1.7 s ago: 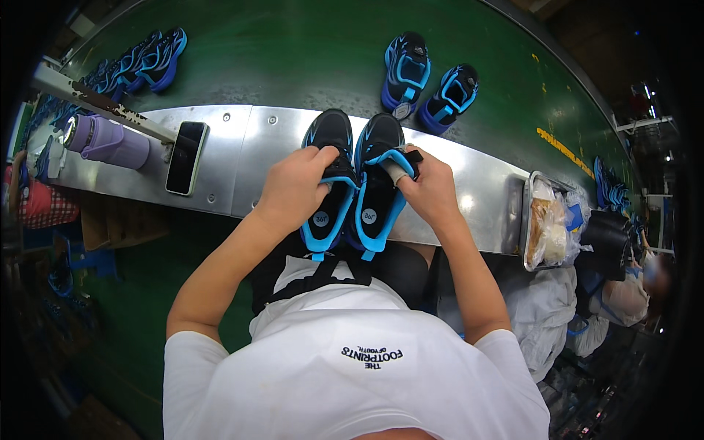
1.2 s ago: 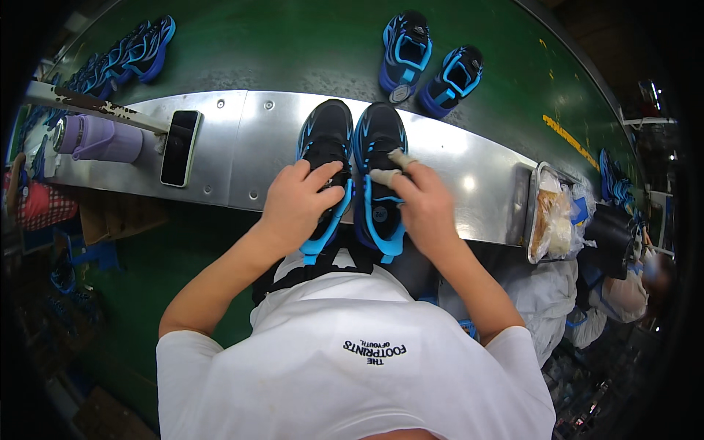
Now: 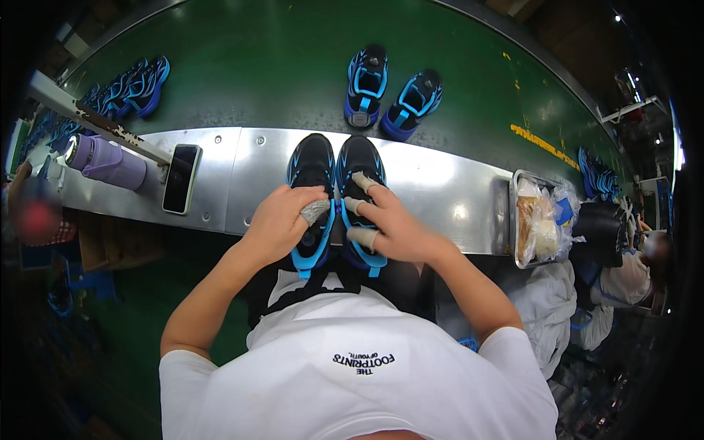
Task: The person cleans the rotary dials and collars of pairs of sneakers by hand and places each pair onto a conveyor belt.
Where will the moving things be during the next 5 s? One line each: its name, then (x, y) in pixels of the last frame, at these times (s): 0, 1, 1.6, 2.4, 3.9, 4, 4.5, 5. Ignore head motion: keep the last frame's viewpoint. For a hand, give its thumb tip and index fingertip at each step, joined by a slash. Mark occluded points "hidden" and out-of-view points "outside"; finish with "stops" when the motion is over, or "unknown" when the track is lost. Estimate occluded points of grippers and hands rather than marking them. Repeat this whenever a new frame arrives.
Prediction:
left hand: (316, 221)/(325, 198) (318, 220)/(336, 199) (360, 259)/(374, 249) (373, 234)/(384, 228) (373, 239)/(384, 233) (376, 242)/(387, 238) (323, 219)/(329, 193) (326, 224)/(332, 192)
right hand: (361, 221)/(350, 199) (369, 226)/(364, 201) (376, 228)/(358, 198) (372, 222)/(361, 200) (374, 226)/(367, 203) (376, 221)/(368, 196) (377, 224)/(373, 201) (373, 204)/(364, 190)

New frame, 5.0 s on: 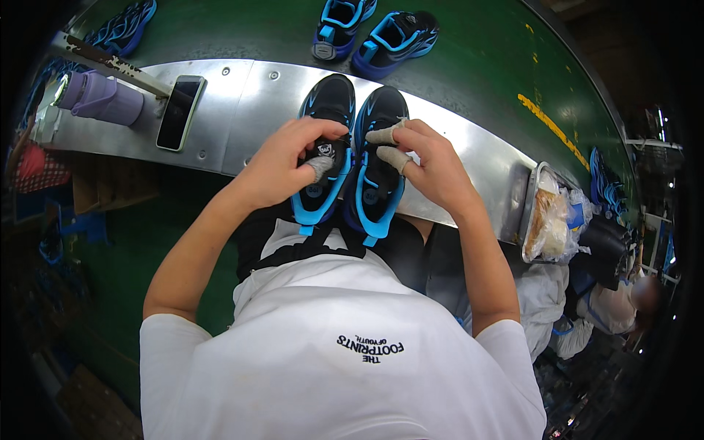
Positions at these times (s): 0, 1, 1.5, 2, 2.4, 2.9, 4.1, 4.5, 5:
left hand: (328, 170)/(339, 136) (321, 163)/(337, 126) (326, 165)/(333, 128) (312, 172)/(323, 149) (310, 183)/(326, 180) (313, 185)/(327, 178) (383, 191)/(396, 191) (384, 177)/(386, 155) (378, 183)/(388, 159)
right hand: (384, 156)/(376, 139) (377, 143)/(367, 131) (376, 144)/(365, 131) (365, 141)/(350, 126) (334, 174)/(315, 152) (333, 177)/(315, 156) (395, 182)/(387, 154) (388, 199)/(403, 137) (383, 193)/(397, 140)

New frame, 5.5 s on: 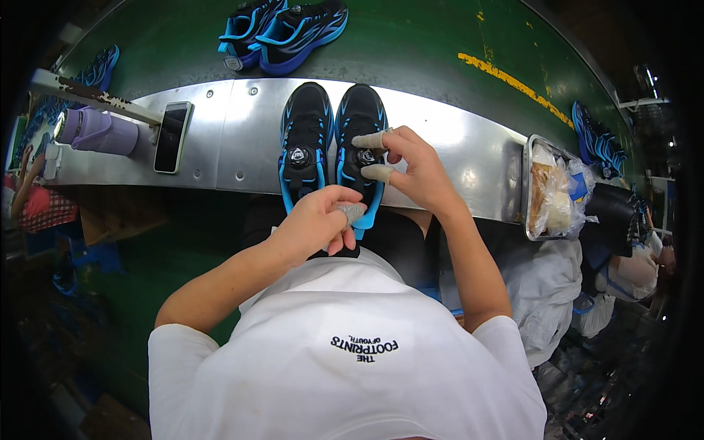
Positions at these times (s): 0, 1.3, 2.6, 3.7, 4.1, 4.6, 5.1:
black and blue sneaker: (304, 150) (304, 150) (298, 150) (325, 2) stops
black and blue sneaker: (361, 153) (360, 151) (350, 147) (366, 15) stops
left hand: (353, 214)/(362, 205) (362, 192)/(374, 182) (342, 225)/(350, 200) (337, 52)/(339, 27) (366, 177)/(376, 163) (366, 179)/(377, 165) (366, 177)/(374, 170)
right hand: (372, 175)/(360, 142) (368, 170)/(360, 145) (370, 183)/(383, 142) (419, 179)/(422, 153) stops

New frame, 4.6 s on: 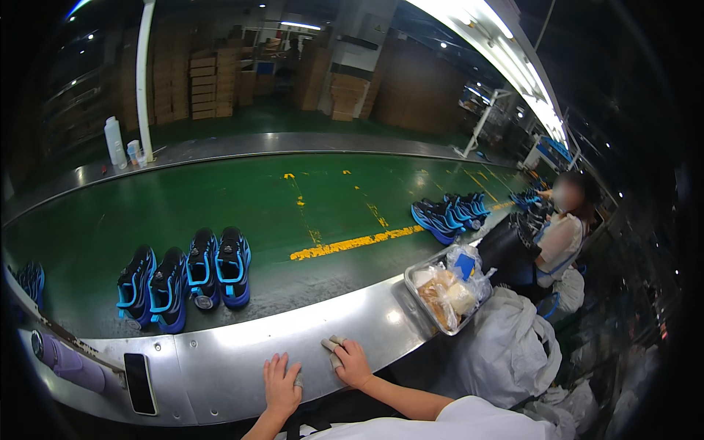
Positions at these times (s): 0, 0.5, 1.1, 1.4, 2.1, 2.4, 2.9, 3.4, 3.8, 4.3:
left hand: (295, 380)/(298, 367) (295, 378)/(298, 371) (298, 381)/(300, 371) (300, 380)/(303, 371) (304, 380)/(307, 370) (306, 379)/(308, 368) (310, 379)/(313, 368) (313, 377)/(316, 367) (316, 377)/(318, 366) unknown
right hand: (334, 358)/(325, 343) (336, 358)/(327, 342) (337, 355)/(328, 341) (338, 355)/(330, 341) (343, 354)/(334, 340) (344, 352)/(336, 339) (347, 354)/(339, 338) (351, 351)/(343, 338) (353, 350)/(345, 336) (356, 351)/(349, 336)

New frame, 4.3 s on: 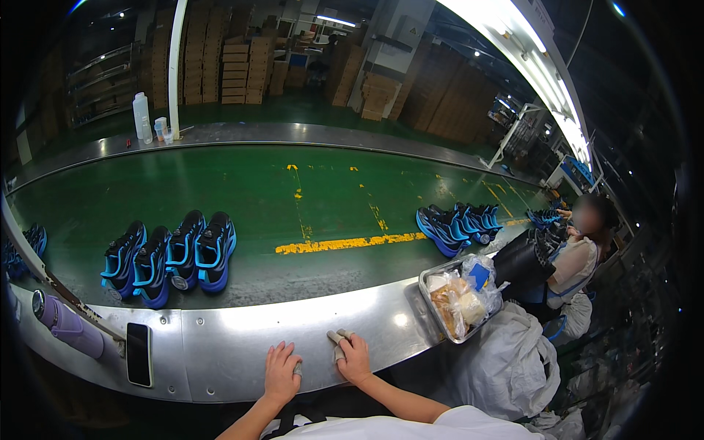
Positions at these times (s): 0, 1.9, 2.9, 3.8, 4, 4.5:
right hand: (339, 352)/(333, 336) (352, 349)/(346, 333) (358, 349)/(354, 333) (365, 343)/(360, 332) (368, 343)/(365, 333) (368, 343)/(366, 332)

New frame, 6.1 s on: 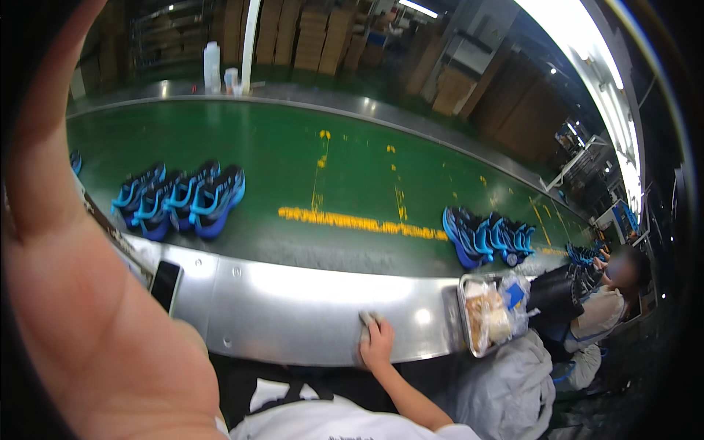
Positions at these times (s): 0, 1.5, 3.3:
left hand: (117, 401)/(227, 391) (239, 429)/outside (505, 419)/(563, 378)
right hand: (364, 330)/(362, 313) (366, 330)/(364, 315) (386, 323)/(383, 306)

